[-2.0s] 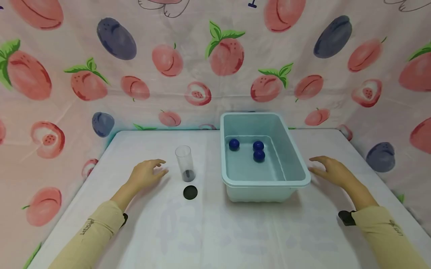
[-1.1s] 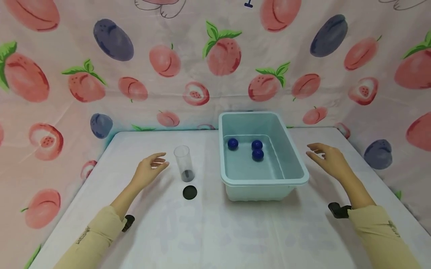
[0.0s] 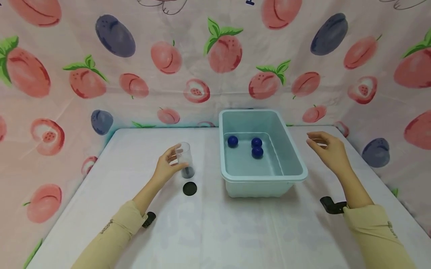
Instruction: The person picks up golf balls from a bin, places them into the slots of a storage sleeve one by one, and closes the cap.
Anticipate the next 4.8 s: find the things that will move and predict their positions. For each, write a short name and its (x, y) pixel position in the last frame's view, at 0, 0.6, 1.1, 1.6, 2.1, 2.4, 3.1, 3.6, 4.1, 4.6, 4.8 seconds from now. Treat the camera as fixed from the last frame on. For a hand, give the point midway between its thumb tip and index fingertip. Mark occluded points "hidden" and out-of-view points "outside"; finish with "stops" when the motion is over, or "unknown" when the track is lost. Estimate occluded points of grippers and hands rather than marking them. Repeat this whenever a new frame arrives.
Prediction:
right hand: (308, 137) (302, 130) (291, 124) (279, 118) (266, 116) (257, 115) (248, 120) (248, 128) (251, 136) (258, 140) (259, 142)

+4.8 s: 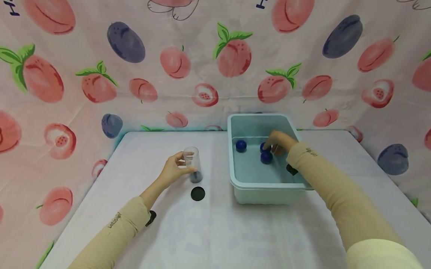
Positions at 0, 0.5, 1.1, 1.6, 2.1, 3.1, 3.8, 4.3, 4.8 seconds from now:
blue golf ball: (266, 157) (267, 157) (266, 157) (267, 154) (263, 151) (256, 141) (251, 134) (247, 128) (245, 124)
right hand: (268, 147) (266, 151) (268, 151) (268, 150) (262, 147) (255, 138) (250, 131) (246, 124) (245, 120)

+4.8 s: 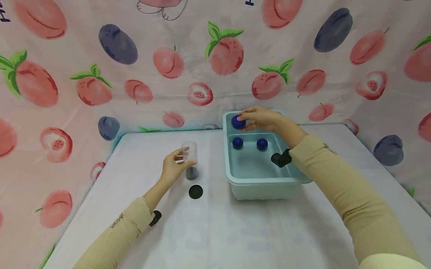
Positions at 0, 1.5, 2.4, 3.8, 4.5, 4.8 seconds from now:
clear plastic storage sleeve: (191, 160) (206, 149) (209, 150) (203, 153) (196, 155) (191, 156)
blue golf ball: (238, 122) (227, 128) (202, 163) (196, 166) (191, 168) (186, 169)
left hand: (194, 155) (212, 143) (214, 144) (207, 147) (200, 148) (196, 150)
right hand: (239, 118) (227, 124) (226, 125) (232, 126) (234, 126) (237, 127)

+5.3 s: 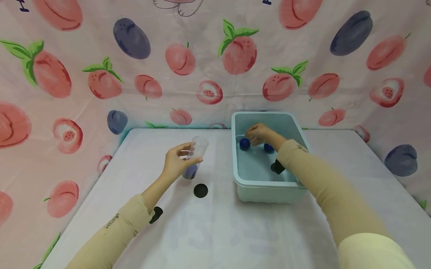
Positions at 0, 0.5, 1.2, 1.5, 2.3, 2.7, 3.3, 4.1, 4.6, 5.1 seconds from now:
clear plastic storage sleeve: (195, 157) (193, 157) (193, 158) (195, 158) (196, 159) (199, 158) (203, 156) (211, 150) (213, 147) (216, 145)
blue golf ball: (190, 170) (188, 170) (187, 171) (189, 171) (190, 172) (193, 171) (198, 169) (206, 162) (207, 159) (210, 157)
blue golf ball: (244, 144) (244, 144) (244, 149) (245, 152) (245, 146) (242, 142) (246, 137) (247, 131) (250, 126) (248, 125)
left hand: (199, 151) (198, 152) (197, 152) (199, 152) (200, 153) (203, 152) (208, 148) (215, 144) (217, 141) (221, 139)
right hand: (247, 134) (245, 138) (243, 144) (243, 149) (243, 144) (242, 140) (245, 133) (248, 127) (251, 122) (248, 120)

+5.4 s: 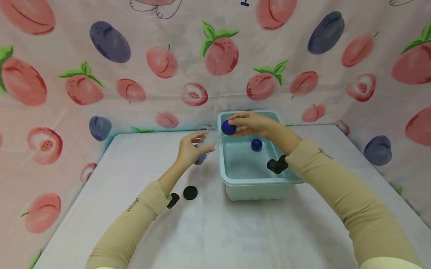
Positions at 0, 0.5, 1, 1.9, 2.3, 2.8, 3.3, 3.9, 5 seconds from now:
clear plastic storage sleeve: (206, 146) (208, 147) (206, 148) (202, 149) (200, 148) (198, 149) (197, 149) stops
blue golf ball: (200, 158) (201, 159) (200, 160) (197, 161) (195, 162) (194, 161) (192, 162) stops
blue golf ball: (228, 127) (218, 130) (204, 148) (201, 149) (199, 150) (197, 149) (196, 150) stops
left hand: (212, 140) (214, 140) (211, 141) (207, 142) (205, 142) (203, 142) (201, 142) (201, 145) (200, 146)
right hand: (229, 122) (225, 122) (227, 123) (242, 122) (247, 123) (252, 127) (255, 131) (256, 136) (256, 146)

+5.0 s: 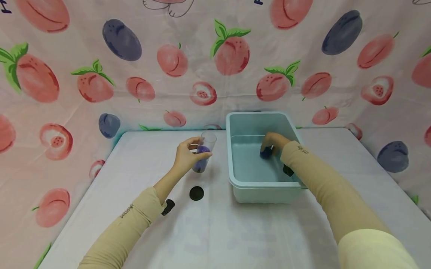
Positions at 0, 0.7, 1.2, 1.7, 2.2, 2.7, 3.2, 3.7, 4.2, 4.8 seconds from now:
clear plastic storage sleeve: (204, 152) (203, 154) (205, 155) (209, 153) (209, 149) (210, 148) (213, 146) (214, 147) (215, 149) (208, 150)
blue golf ball: (200, 165) (199, 167) (202, 167) (206, 166) (207, 161) (208, 161) (210, 159) (210, 160) (211, 162) (206, 164)
blue golf ball: (203, 153) (203, 154) (205, 155) (208, 154) (209, 149) (210, 149) (213, 147) (213, 148) (214, 151) (208, 152)
blue golf ball: (265, 152) (264, 149) (261, 140) (256, 136) (249, 130) (246, 126) (235, 123) (229, 125) (219, 139) (210, 141)
left hand: (208, 146) (207, 147) (209, 147) (213, 147) (213, 141) (215, 140) (218, 139) (219, 140) (220, 142) (213, 144)
right hand: (264, 148) (262, 144) (259, 138) (255, 132) (250, 124) (247, 120) (237, 117) (231, 119) (228, 121) (225, 122)

